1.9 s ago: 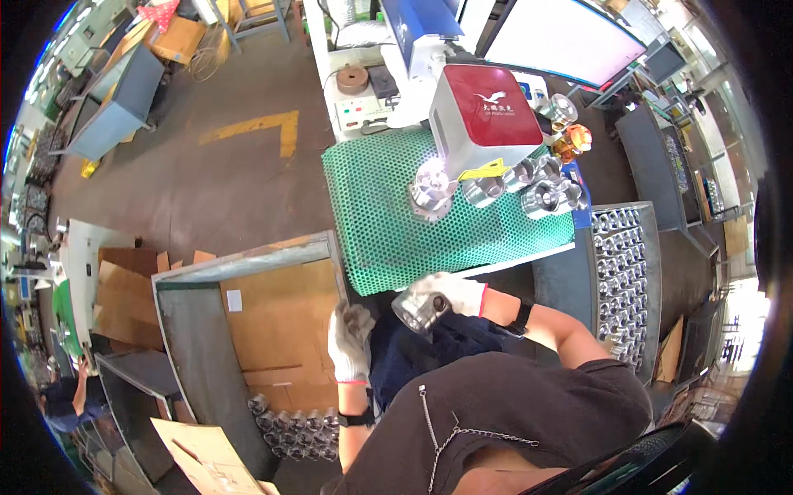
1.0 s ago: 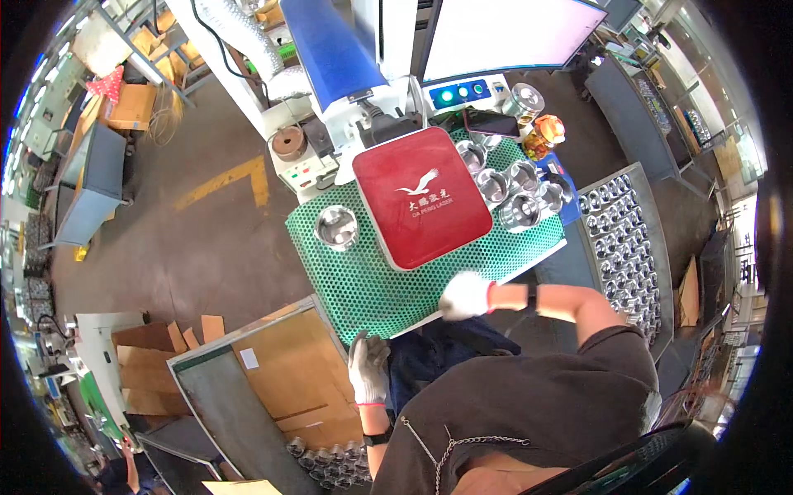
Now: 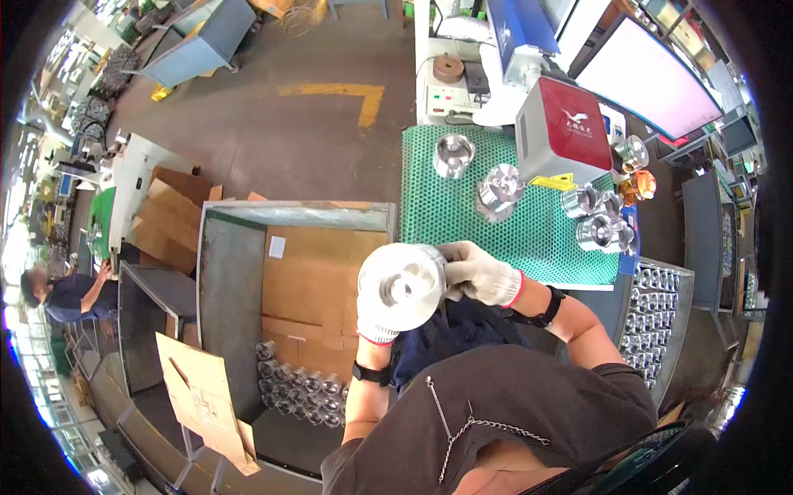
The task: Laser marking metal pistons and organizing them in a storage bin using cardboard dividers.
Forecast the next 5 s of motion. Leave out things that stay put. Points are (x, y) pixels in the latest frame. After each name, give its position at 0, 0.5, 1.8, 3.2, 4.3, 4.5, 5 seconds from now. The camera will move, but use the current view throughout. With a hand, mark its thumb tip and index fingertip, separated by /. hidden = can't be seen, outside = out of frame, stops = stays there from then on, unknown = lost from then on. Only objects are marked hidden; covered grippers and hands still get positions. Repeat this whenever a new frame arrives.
shiny metal piston: (501, 186) (501, 186) (366, 343) (436, 192) stops
shiny metal piston: (401, 285) (529, 266) (491, 183) (501, 181) stops
shiny metal piston: (579, 200) (579, 200) (579, 200) (579, 200) (450, 288) (421, 284) (531, 281)
left hand: (390, 286)/(386, 261) (501, 250)/(490, 240) (349, 335)/(360, 328) (380, 300)/(394, 294) (412, 271)/(431, 268) (368, 277)/(400, 257) (520, 251)/(508, 243)
right hand: (435, 283)/(417, 270) (530, 262)/(514, 260) (474, 195)/(481, 169) (441, 201)/(440, 208) (477, 294)/(467, 282) (455, 279)/(440, 268) (545, 265)/(528, 258)

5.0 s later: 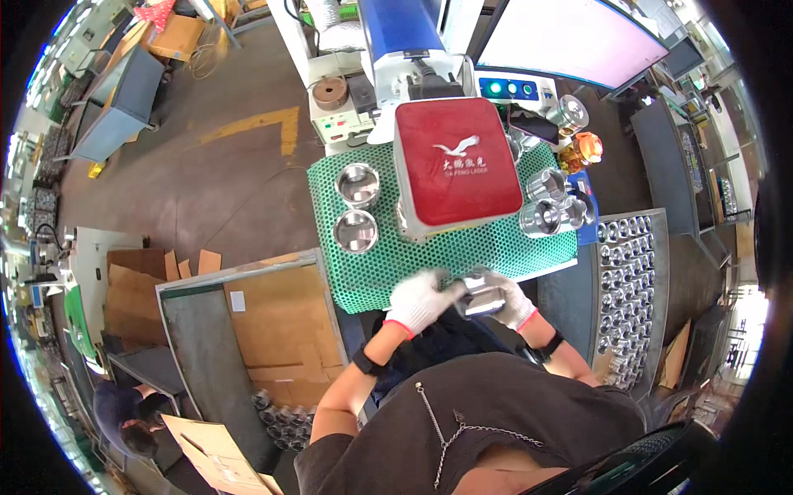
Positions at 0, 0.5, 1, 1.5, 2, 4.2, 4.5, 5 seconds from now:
shiny metal piston: (404, 217) (400, 206) (334, 381) (344, 355) (407, 338) (386, 267) stops
shiny metal piston: (481, 295) (482, 242) (410, 211) (416, 217) (416, 220) (416, 220) (388, 240) (341, 273)
shiny metal piston: (540, 218) (540, 218) (540, 218) (540, 218) (540, 218) (444, 292) (515, 275) (412, 219)
left hand: (457, 274)/(445, 265) (418, 226)/(385, 197) (326, 373)/(321, 363) (337, 354)/(341, 336) (381, 328)/(405, 321) (443, 319)/(437, 299) (404, 206)/(420, 192) (349, 283)/(315, 246)
right hand: (490, 278)/(472, 271) (474, 224)/(480, 203) (400, 224)/(405, 190) (411, 241)/(417, 215) (417, 337)/(410, 328) (474, 282)/(442, 276) (529, 254)/(507, 255) (419, 221)/(422, 195)

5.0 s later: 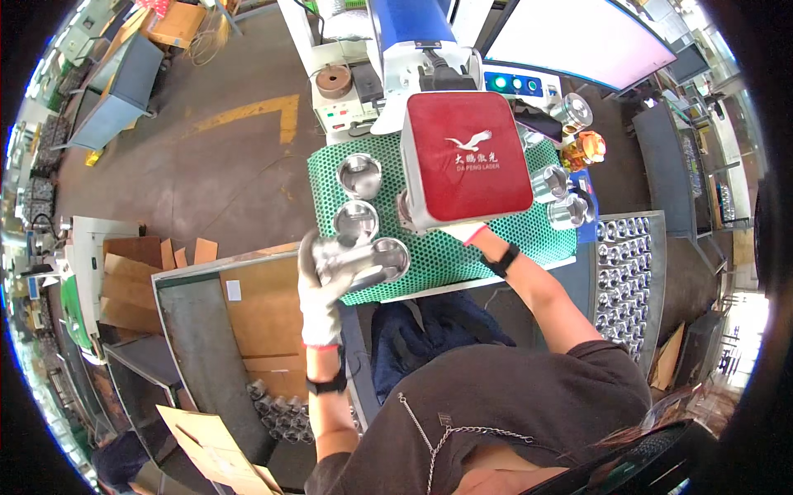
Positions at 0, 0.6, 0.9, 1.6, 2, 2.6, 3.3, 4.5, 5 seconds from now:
shiny metal piston: (343, 264) (322, 378) (352, 349) (445, 273) (436, 258) stops
shiny metal piston: (415, 210) (414, 201) (422, 208) (422, 208) (422, 208) (422, 208) (422, 208) (304, 336) (333, 364)
shiny metal piston: (569, 212) (569, 212) (569, 212) (569, 212) (569, 212) (567, 213) (398, 318) (409, 198) (414, 203)
left hand: (351, 273)/(317, 235) (312, 373)/(313, 359) (336, 348)/(345, 328) (368, 329)/(377, 316) (346, 333)/(355, 322) (358, 299)/(369, 291) (358, 307)/(383, 286) (295, 340)/(288, 316) (317, 362)/(328, 346)
right hand: (422, 213)/(425, 186) (401, 206)/(408, 178) (422, 251)/(430, 228) (457, 270)/(456, 270) (453, 264)/(449, 258) (569, 222)/(569, 209) (432, 325)/(417, 295) (398, 219)/(403, 188) (399, 209)/(406, 186)

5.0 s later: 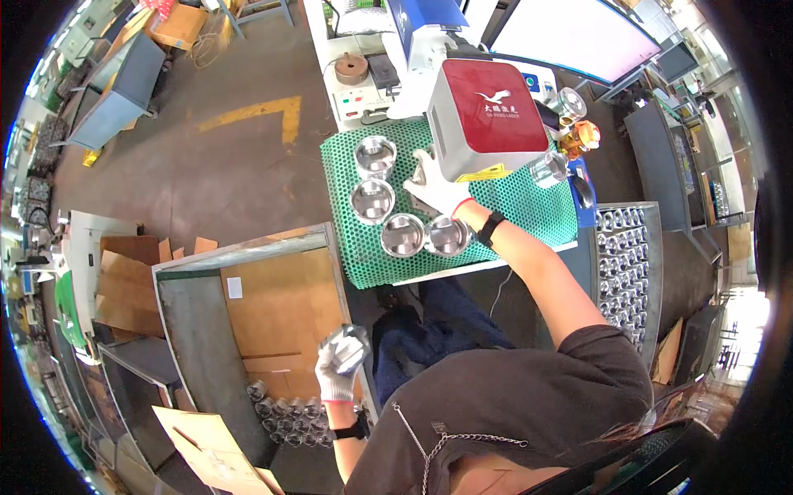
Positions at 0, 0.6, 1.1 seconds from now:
shiny metal piston: (346, 350) (436, 303) (423, 279)
left hand: (330, 347)/(340, 332) (402, 293)/(434, 283) (401, 263)/(421, 259)
right hand: (411, 191)/(416, 172) (452, 300)/(441, 284) (429, 271)/(415, 237)

